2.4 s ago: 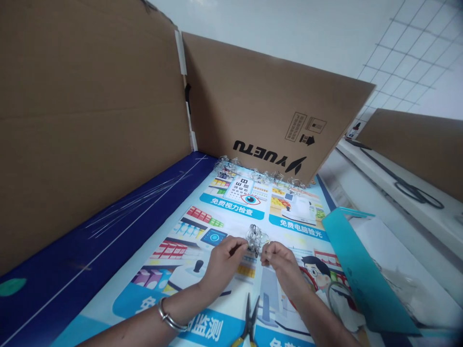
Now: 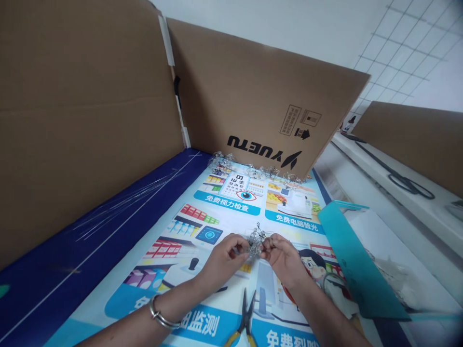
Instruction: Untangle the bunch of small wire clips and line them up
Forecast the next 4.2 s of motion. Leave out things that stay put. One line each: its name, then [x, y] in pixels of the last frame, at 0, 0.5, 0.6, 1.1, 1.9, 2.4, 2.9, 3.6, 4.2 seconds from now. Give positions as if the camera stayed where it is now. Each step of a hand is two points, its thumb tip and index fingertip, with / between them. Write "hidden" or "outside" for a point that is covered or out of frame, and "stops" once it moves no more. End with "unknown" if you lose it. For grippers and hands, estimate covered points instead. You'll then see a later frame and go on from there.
bunch of small silver wire clips: [255, 244] [252, 244] [252, 245] [247, 244] [248, 249] [252, 249] [255, 249] [255, 253] [253, 250]
left hand: [247, 253]/[249, 248] [242, 251]/[244, 249] [240, 249]/[243, 247] [239, 248]/[241, 251] [239, 246]/[241, 249] [242, 246]/[245, 246] [239, 260]/[250, 257] [246, 261]/[242, 259] [243, 253]/[237, 253]
right hand: [274, 242]/[276, 245] [274, 243]/[275, 246] [274, 243]/[275, 245] [256, 256]/[255, 259] [260, 255]/[257, 259] [273, 244]/[272, 248] [277, 243]/[277, 247] [279, 245]/[279, 248] [275, 248]/[275, 254]

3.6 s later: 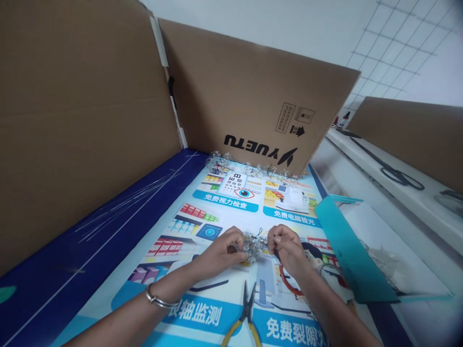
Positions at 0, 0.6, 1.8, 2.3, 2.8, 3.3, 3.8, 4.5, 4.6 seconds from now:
bunch of small silver wire clips: [254, 247] [251, 244] [247, 248] [248, 250] [245, 247] [248, 246] [248, 250] [247, 254] [247, 254]
left hand: [245, 254]/[242, 253] [242, 247]/[237, 247] [241, 246]/[243, 241] [242, 244]/[245, 242] [241, 235]/[241, 239] [240, 237]/[240, 241] [240, 240]/[241, 244] [241, 241]/[240, 248] [241, 242]/[241, 248]
right hand: [276, 238]/[276, 241] [273, 241]/[272, 246] [260, 264]/[257, 265] [257, 269]/[254, 268] [258, 266]/[255, 267] [266, 263]/[262, 261] [269, 268]/[262, 264] [254, 254]/[247, 244] [254, 254]/[247, 244]

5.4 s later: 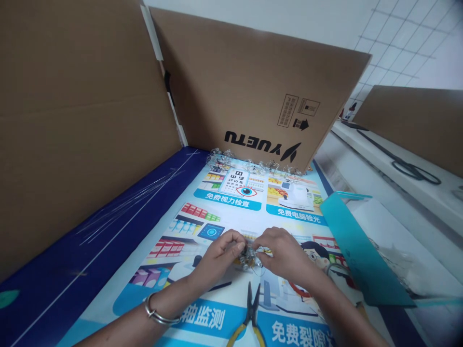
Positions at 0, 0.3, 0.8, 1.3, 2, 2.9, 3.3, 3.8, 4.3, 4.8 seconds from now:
left hand: [243, 243]/[245, 248] [249, 257]/[251, 260] [248, 261]/[250, 267] [248, 275]/[254, 279] [249, 286]/[255, 290] [246, 275]/[251, 278] [246, 273]/[248, 276] [250, 280]/[253, 282] [254, 290]/[259, 293] [253, 287]/[256, 292]
right hand: [262, 253]/[254, 250] [261, 250]/[257, 250] [270, 252]/[267, 257] [261, 269]/[255, 266] [264, 271]/[260, 274] [270, 271]/[263, 272] [269, 272]/[265, 270] [265, 274]/[265, 276] [273, 273]/[268, 274] [268, 278]/[267, 282]

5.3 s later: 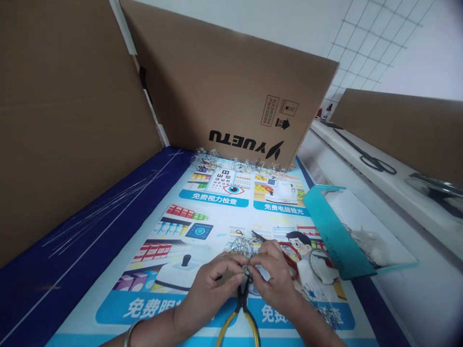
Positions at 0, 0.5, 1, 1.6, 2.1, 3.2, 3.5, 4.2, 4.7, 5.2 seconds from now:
left hand: [242, 274]/[243, 279] [242, 288]/[245, 295] [239, 281]/[247, 284] [236, 274]/[246, 277] [233, 263]/[237, 267] [233, 267]/[235, 273] [237, 270]/[239, 275] [239, 266]/[237, 274] [240, 265]/[236, 273] [238, 263]/[236, 267]

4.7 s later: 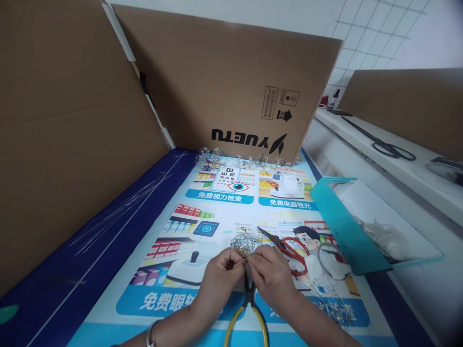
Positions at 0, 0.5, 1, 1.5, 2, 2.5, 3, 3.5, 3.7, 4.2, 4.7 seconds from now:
bunch of small silver wire clips: [244, 244] [245, 243] [245, 242] [247, 240] [248, 245] [247, 257] [245, 276] [244, 258] [245, 259] [248, 263] [251, 273]
left hand: [245, 261]/[241, 269] [243, 259]/[241, 264] [247, 257]/[245, 264] [248, 258]/[244, 264] [247, 260]/[242, 266] [237, 266]/[242, 267] [245, 264]/[247, 276] [240, 255]/[239, 263] [240, 255]/[239, 263] [241, 263]/[244, 268] [247, 275]/[249, 281]
right hand: [255, 261]/[248, 264] [255, 258]/[249, 261] [259, 255]/[251, 256] [258, 254]/[251, 253] [258, 259]/[254, 261] [260, 264]/[256, 263] [261, 265]/[260, 265] [261, 270]/[257, 270] [257, 267]/[257, 264] [258, 257]/[261, 259] [257, 255]/[249, 242]

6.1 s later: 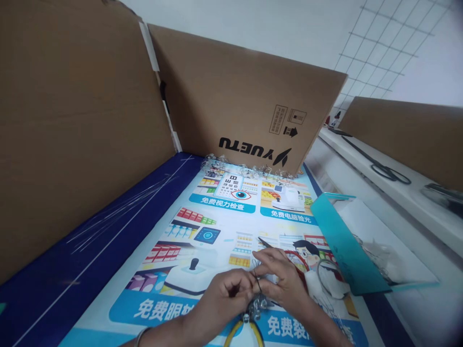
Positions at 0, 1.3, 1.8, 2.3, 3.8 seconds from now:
bunch of small silver wire clips: [255, 305] [236, 275] [237, 274] [239, 272] [244, 263]
left hand: [255, 291]/[244, 301] [240, 278]/[247, 267] [238, 281]/[245, 262] [246, 282]/[254, 271] [242, 276]/[250, 244]
right hand: [255, 284]/[255, 254] [255, 271]/[242, 246] [258, 267]/[248, 257] [269, 250]/[271, 252] [255, 251]/[256, 248]

